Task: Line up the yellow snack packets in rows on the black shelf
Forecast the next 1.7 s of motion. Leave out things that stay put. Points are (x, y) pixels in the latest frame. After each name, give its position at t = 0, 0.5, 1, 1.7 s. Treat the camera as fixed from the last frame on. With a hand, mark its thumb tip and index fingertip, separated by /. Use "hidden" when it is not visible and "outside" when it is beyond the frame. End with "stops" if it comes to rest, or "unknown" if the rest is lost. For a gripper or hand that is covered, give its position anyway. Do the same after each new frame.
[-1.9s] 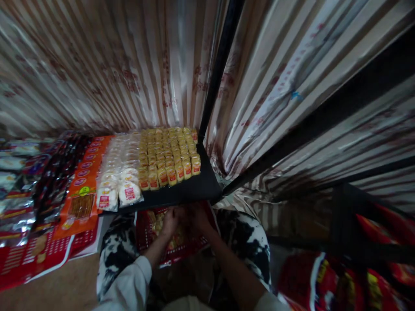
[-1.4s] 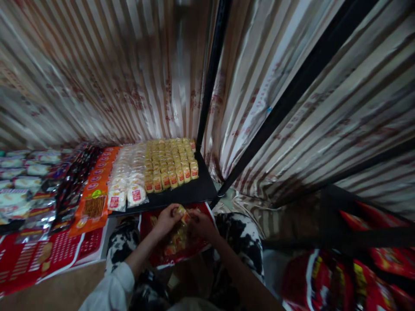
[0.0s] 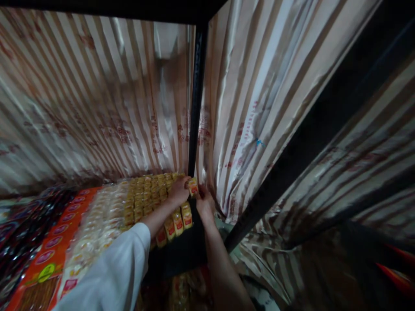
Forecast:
right hand: (197, 192)/(197, 185) (191, 189)/(189, 184) (188, 189)/(185, 185) (188, 186)/(186, 186)

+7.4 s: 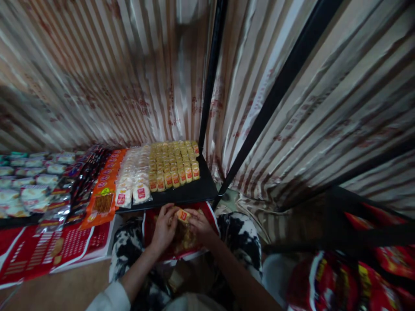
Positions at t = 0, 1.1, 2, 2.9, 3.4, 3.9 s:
yellow snack packet with red label: (182, 216) (203, 153) (202, 151) hidden hidden (196, 154)
left hand: (175, 215)/(179, 209) (200, 151)/(204, 146) (199, 149)/(202, 151) (200, 148)/(201, 149) (207, 153)/(210, 154) (201, 184)/(207, 182)
right hand: (186, 217)/(183, 212) (207, 158)/(208, 152) (203, 155)/(200, 153) (204, 151)/(197, 156) unknown

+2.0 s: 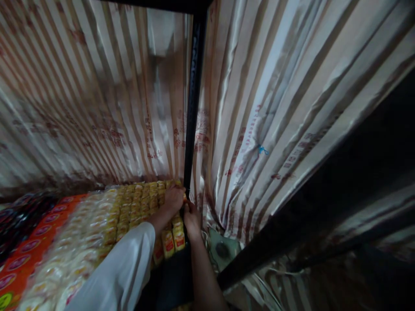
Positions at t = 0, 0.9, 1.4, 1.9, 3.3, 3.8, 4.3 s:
yellow snack packet with red label: (185, 199) hidden hidden (177, 203) stops
left hand: (182, 194)/(186, 197) (182, 193)/(185, 194) (192, 207)/(196, 207) (179, 296)/(191, 281) unknown

